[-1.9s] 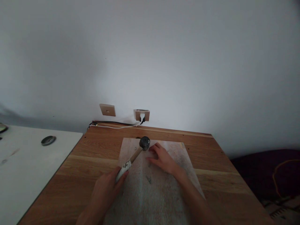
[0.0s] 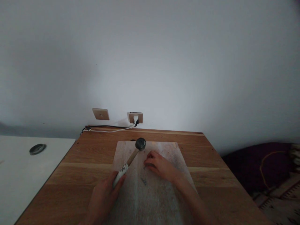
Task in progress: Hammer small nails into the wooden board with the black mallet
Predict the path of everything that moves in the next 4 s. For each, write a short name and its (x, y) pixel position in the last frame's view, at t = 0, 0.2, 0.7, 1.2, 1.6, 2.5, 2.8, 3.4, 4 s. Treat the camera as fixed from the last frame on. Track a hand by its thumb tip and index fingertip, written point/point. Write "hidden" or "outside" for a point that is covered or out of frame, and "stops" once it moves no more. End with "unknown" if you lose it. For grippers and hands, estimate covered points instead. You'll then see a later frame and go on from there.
black mallet with white-wrapped handle: (128, 162) (128, 164) (129, 165) (131, 164) (137, 163) (134, 163) (138, 163) (136, 161) (129, 151)
small metal nail: (145, 166) (149, 157) (150, 150) (150, 151) hidden hidden hidden hidden hidden
small metal nail: hidden hidden hidden hidden hidden (160, 171) (159, 165) (158, 166) (154, 151)
left hand: (121, 176)/(121, 177) (121, 177)/(121, 178) (122, 179)/(122, 180) (125, 176)/(125, 178) (131, 175)/(130, 177) (129, 176)/(128, 177) (132, 175)/(131, 178) (133, 176)/(130, 176) (127, 158)/(124, 162)
right hand: (149, 167)/(144, 167) (151, 158)/(146, 159) (153, 151)/(149, 150) (152, 152)/(148, 147) (152, 153)/(150, 144) (166, 169)/(155, 170) (161, 168)/(158, 173) (160, 170)/(160, 171) (157, 152)/(153, 150)

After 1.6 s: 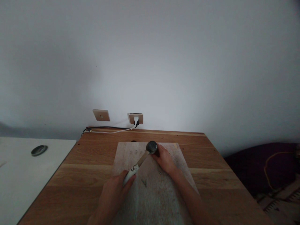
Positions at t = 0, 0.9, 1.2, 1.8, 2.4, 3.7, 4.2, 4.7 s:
black mallet with white-wrapped handle: (138, 164) (135, 164) (138, 164) (137, 162) (130, 152) (139, 152) (136, 147) (138, 149)
small metal nail: hidden (161, 172) (159, 166) (159, 167) (155, 151) hidden hidden hidden
small metal nail: hidden hidden hidden hidden hidden hidden (143, 183) (149, 171)
left hand: (132, 176)/(130, 178) (129, 177)/(128, 178) (132, 176)/(132, 179) (133, 178)/(131, 177) (127, 159)/(124, 163) (130, 159)/(129, 157) (130, 154)/(129, 155) (132, 156)/(131, 157)
right hand: (153, 154)/(151, 145) (167, 170)/(156, 171) (162, 169)/(158, 174) (161, 171)/(160, 172) (157, 152)/(154, 151) (156, 156)/(158, 146) (145, 191)/(146, 192) (153, 173)/(148, 173)

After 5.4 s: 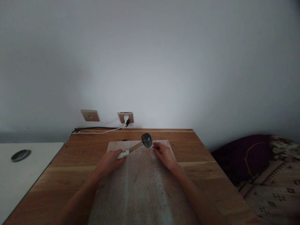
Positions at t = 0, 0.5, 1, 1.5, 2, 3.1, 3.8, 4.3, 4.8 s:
black mallet with white-wrapped handle: (131, 149) (131, 150) (131, 150) (135, 150) (137, 151) (136, 151) (137, 152) (136, 152) (135, 148)
right hand: (155, 149)/(152, 145) (156, 150)/(152, 145) (155, 150)/(151, 147) (156, 151)/(153, 143) (157, 152)/(154, 142) (156, 151)/(154, 141) (155, 152)/(154, 142) (157, 152)/(156, 140) (135, 185)/(137, 188)

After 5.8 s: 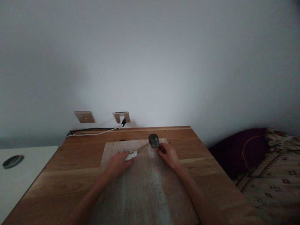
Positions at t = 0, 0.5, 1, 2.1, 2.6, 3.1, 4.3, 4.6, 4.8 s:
black mallet with white-wrapped handle: (138, 151) (140, 151) (142, 151) (142, 148) (143, 151) (145, 148) (144, 177) stops
pale wooden board: (137, 176) (137, 176) (137, 176) (137, 176) (137, 176) (137, 176) (140, 177) (170, 176) (180, 174)
small metal nail: (158, 149) hidden hidden hidden hidden hidden (149, 146) stops
left hand: (132, 159)/(131, 160) (134, 158)/(131, 160) (136, 159)/(134, 159) (137, 157)/(134, 159) (137, 159)/(134, 159) (140, 157)/(136, 159) (103, 200)/(103, 187) (136, 198)/(140, 184) (155, 202)/(157, 185)
right hand: (160, 150)/(156, 148) (159, 149)/(156, 142) (158, 150)/(158, 142) (159, 149)/(158, 141) (157, 150)/(158, 141) (157, 149)/(159, 139) (177, 193)/(177, 180) (205, 187)/(201, 178) unknown

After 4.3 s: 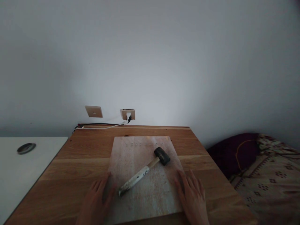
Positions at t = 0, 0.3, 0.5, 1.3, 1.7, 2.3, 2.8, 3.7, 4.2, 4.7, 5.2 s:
pale wooden board: (143, 169) (170, 169) (180, 168) (159, 160) (139, 162) (138, 166) stops
left hand: (111, 186)/(110, 176) (140, 185)/(144, 174) (157, 190)/(159, 176) (133, 181)/(134, 170) (102, 189)/(107, 180) (124, 190)/(125, 185) (125, 149)/(128, 149) (118, 143)/(121, 140) (120, 142)/(121, 142) (121, 141)/(122, 141) (124, 140)/(126, 140)
right hand: (177, 183)/(177, 173) (201, 180)/(198, 172) unknown

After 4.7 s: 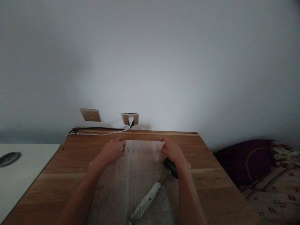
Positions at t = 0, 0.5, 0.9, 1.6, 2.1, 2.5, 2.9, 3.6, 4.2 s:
left hand: (121, 150)/(123, 150) (125, 149)/(127, 149) (126, 149)/(127, 150) stops
right hand: (165, 148)/(160, 142) (165, 150)/(161, 143) (166, 150)/(162, 144) (161, 148)/(156, 141) (161, 149)/(156, 141) (159, 149)/(154, 140) stops

